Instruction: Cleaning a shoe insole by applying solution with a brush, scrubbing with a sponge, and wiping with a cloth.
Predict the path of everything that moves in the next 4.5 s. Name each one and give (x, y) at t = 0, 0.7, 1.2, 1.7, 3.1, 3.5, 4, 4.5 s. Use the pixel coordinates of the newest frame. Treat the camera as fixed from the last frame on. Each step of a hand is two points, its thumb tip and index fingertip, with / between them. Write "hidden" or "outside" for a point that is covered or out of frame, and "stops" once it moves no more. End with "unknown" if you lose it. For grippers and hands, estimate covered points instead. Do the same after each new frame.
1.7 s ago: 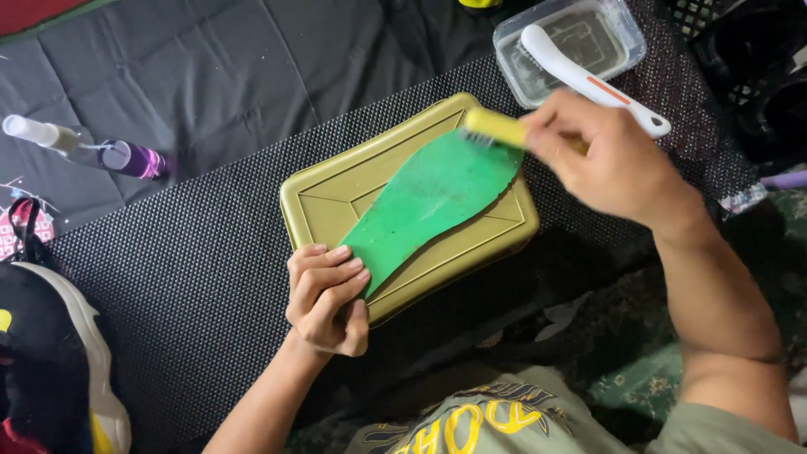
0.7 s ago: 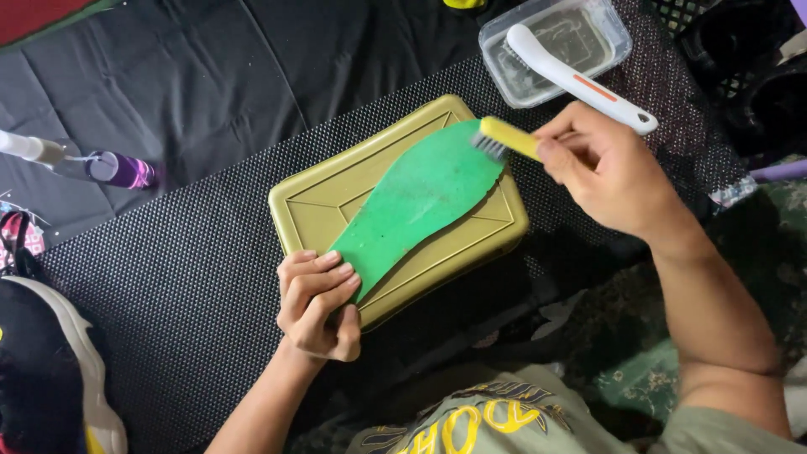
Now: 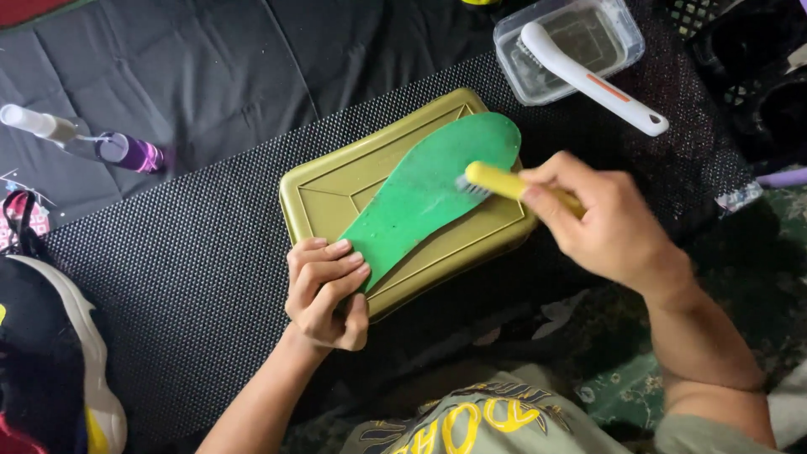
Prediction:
yellow scrub brush: (522, 189) (484, 221) (491, 203) (466, 223) (569, 149) (544, 165) (579, 120) (567, 141)
right hand: (528, 197)/(526, 185) (491, 230)/(491, 215) (501, 210)/(507, 205) (475, 235)/(478, 223) (577, 155)/(588, 151) (549, 173)/(549, 166) (588, 123)/(592, 130) (571, 145)/(574, 144)

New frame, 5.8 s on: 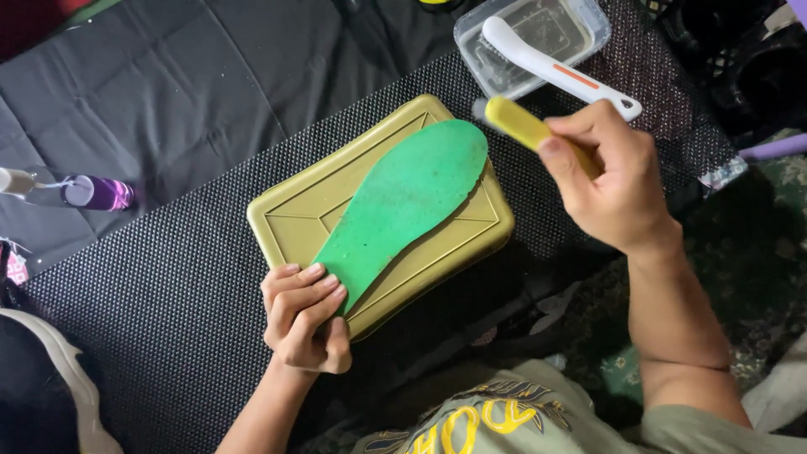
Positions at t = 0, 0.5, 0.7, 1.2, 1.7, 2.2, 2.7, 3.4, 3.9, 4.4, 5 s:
yellow scrub brush: (542, 137) (510, 173) (537, 121) (501, 180) (507, 175) (503, 150) (492, 143) (387, 236) (384, 241) (411, 190) (391, 158)
right hand: (545, 146)/(552, 135) (514, 183)/(514, 174) (538, 126)/(552, 116) (506, 190)/(509, 179) (513, 183)/(519, 177) (507, 158)/(523, 149) (495, 152)/(515, 141) (391, 247)/(400, 236) (391, 253)/(403, 239) (413, 201)/(434, 191) (390, 164)/(406, 150)

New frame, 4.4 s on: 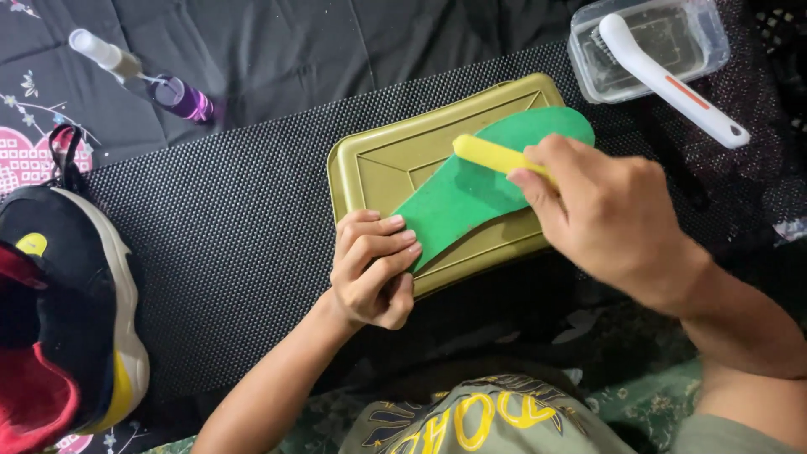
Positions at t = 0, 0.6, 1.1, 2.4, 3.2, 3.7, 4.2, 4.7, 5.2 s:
yellow scrub brush: (517, 164) (506, 127) (477, 189) (437, 177) (429, 170) (486, 27) (440, 173) (447, 152) (466, 37)
right hand: (516, 175)/(540, 170) (502, 132)/(524, 122) (478, 202)/(499, 191) (444, 196)/(451, 177) (438, 188)/(455, 185) (452, 51)/(441, 18) (438, 187)/(440, 182) (437, 170)/(445, 166) (436, 48)/(477, 92)

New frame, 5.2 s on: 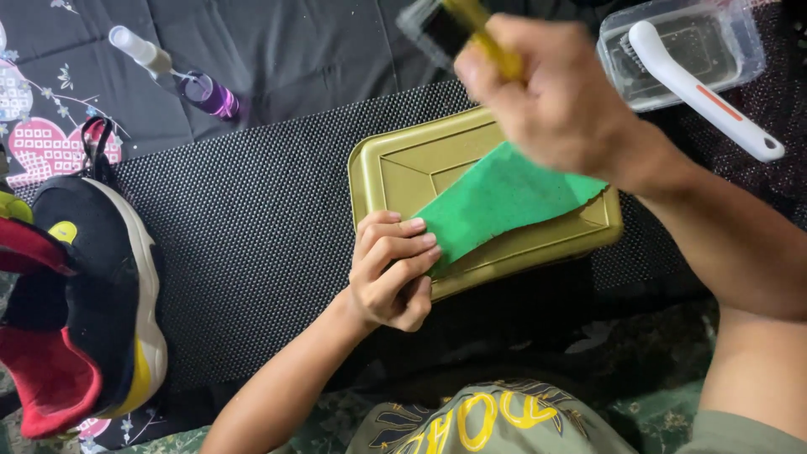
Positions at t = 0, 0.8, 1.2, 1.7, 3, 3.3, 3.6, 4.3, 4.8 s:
yellow scrub brush: (492, 44) (543, 293) (555, 293) (501, 259) (507, 288) (511, 258) (529, 221) (526, 159) (482, 212)
green shoe insole: (506, 188) (505, 194) (505, 194) (504, 193) (506, 210) (504, 198) (503, 199) (503, 187) (503, 155)
right hand: (461, 55)/(500, 99) (559, 311)/(523, 275) (565, 311)/(542, 278) (502, 257)/(488, 240) (520, 304)/(495, 273) (519, 278)/(503, 242) (540, 242)/(523, 214) (540, 174)/(516, 148) (496, 224)/(471, 204)

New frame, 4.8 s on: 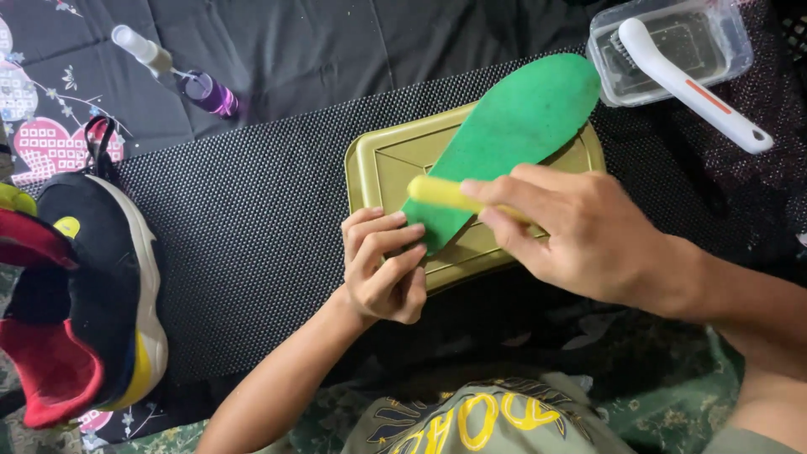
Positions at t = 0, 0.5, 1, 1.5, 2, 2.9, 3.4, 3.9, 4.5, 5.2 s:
yellow scrub brush: (477, 201) (473, 213) (459, 191) (457, 218) (459, 220) (482, 266) (465, 229) (445, 276) (480, 254) (454, 257)
green shoe insole: (497, 146) (498, 151) (500, 148) (505, 144) (498, 152) (498, 164) (503, 186) (502, 188) (498, 191) (501, 180)
left hand: (417, 268)/(421, 255) (417, 268)/(422, 253) (417, 268)/(425, 252) (418, 269)/(425, 255) (417, 273)/(393, 222) (414, 281)/(421, 198) (371, 254)/(407, 192) (368, 251)/(424, 204) (370, 263)/(429, 220) (344, 237)/(426, 219)
right hand: (490, 212)/(466, 192) (479, 228)/(459, 207) (471, 206)/(452, 185) (467, 232)/(453, 212) (471, 237)/(450, 210) (490, 279)/(475, 264) (481, 247)/(459, 221) (458, 295)/(428, 273) (498, 269)/(479, 244) (471, 277)/(443, 255)

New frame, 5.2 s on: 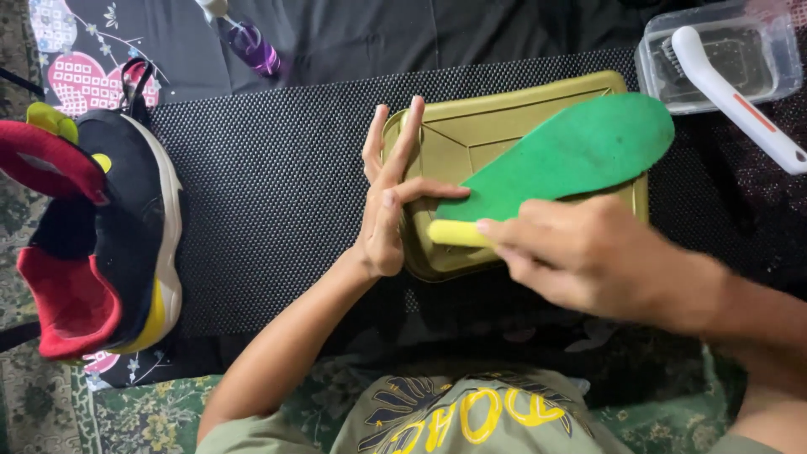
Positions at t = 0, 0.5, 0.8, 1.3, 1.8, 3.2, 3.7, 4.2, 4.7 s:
yellow scrub brush: (492, 236) (492, 236) (493, 244) (489, 219) (462, 233) (461, 231) (468, 239) (506, 278) (501, 302)
green shoe insole: (551, 164) (552, 158) (553, 157) (550, 160) (548, 167) (551, 164) (549, 157) (544, 152) (544, 148)
right hand: (506, 258)/(481, 233) (505, 260)/(476, 231) (506, 266)/(478, 236) (506, 239)/(484, 210) (471, 248)/(451, 224) (472, 252)/(457, 225) (478, 256)/(464, 234) (523, 303)/(503, 263) (517, 326)/(496, 287)

